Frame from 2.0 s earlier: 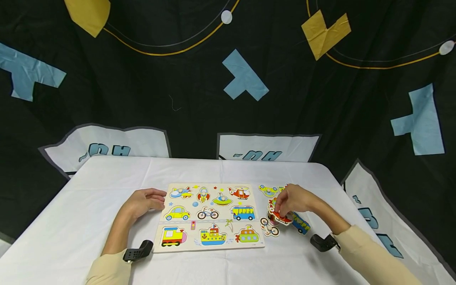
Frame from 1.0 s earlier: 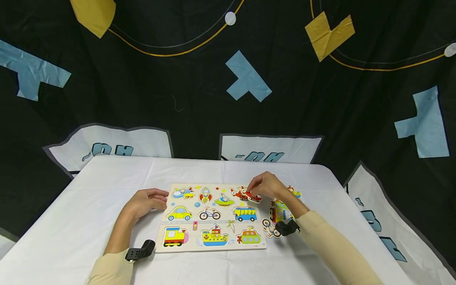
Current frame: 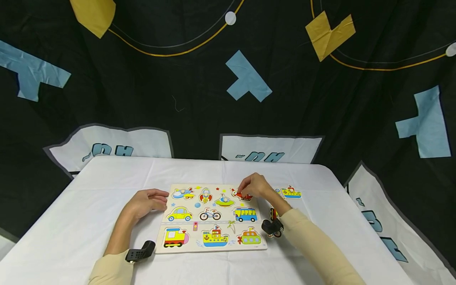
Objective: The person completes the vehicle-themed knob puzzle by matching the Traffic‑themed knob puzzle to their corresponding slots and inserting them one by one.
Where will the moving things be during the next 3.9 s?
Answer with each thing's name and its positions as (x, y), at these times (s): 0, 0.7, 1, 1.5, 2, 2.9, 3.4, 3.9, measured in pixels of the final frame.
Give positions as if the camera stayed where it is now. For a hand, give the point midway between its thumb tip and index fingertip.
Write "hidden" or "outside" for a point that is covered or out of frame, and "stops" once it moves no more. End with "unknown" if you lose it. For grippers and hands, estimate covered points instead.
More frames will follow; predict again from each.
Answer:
yellow car puzzle piece: (271, 193) (271, 193) (271, 193) (271, 193) (271, 193) (271, 193) (269, 192) (258, 188)
right hand: (234, 192) (235, 193) (240, 188) (255, 185) (266, 190) (264, 191) (264, 190) (254, 187)

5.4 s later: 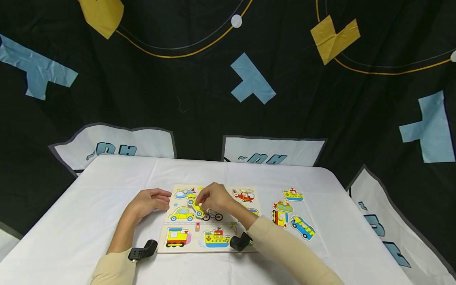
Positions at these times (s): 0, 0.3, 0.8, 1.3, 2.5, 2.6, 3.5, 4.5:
yellow car puzzle piece: (195, 206) (187, 213) (182, 216) stops
right hand: (195, 206) (188, 211) (181, 214) (179, 213) (176, 213) (176, 212) (196, 203) (248, 212)

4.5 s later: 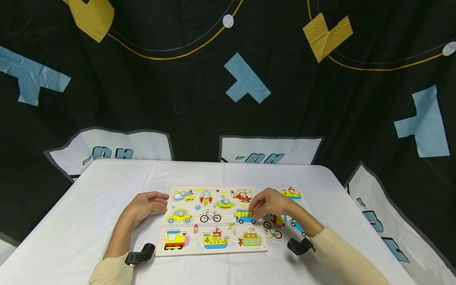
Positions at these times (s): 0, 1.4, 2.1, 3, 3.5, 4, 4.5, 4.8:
bicycle puzzle piece: (273, 230) (273, 231) (271, 228) (244, 214) (229, 214) (217, 215) (210, 217) (210, 217)
right hand: (246, 213) (266, 232) (265, 227) (235, 210) (223, 210) (211, 211) (203, 213) (202, 214)

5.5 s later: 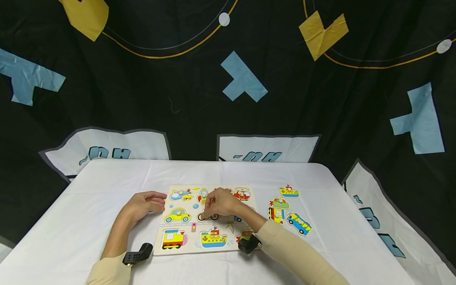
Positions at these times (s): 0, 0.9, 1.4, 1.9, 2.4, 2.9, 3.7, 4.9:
blue and yellow bus puzzle piece: (299, 224) (299, 224) (299, 224) (299, 224) (299, 224) (299, 224) (299, 224) (276, 210)
right hand: (200, 213) (229, 198) (252, 197) (274, 202) (287, 213) (291, 220) (292, 221) (270, 208)

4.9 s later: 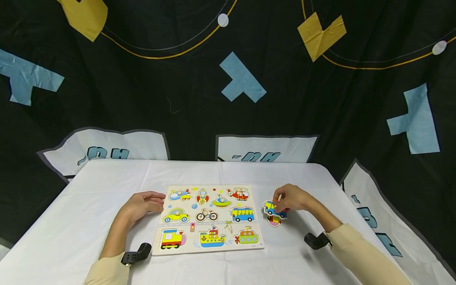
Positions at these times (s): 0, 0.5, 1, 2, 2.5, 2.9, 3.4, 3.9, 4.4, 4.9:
blue and yellow bus puzzle piece: (274, 210) (257, 211) (246, 213) (243, 215) stops
right hand: (268, 207) (250, 208) (240, 209) (236, 212) (236, 212) (238, 209) (259, 206) (268, 213) stops

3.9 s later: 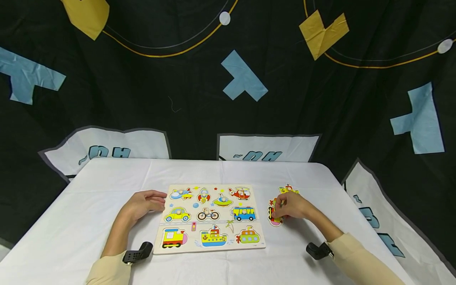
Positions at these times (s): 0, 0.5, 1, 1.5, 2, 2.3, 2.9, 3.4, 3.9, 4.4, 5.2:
red and yellow train puzzle piece: (276, 214) (275, 214) (276, 214) (274, 212) (262, 210) (253, 208) (227, 208) (204, 215) (183, 227) (175, 237) (173, 238)
right hand: (270, 212) (270, 214) (270, 215) (269, 212) (257, 208) (247, 205) (221, 207) (198, 215) (180, 226) (171, 235) (170, 234)

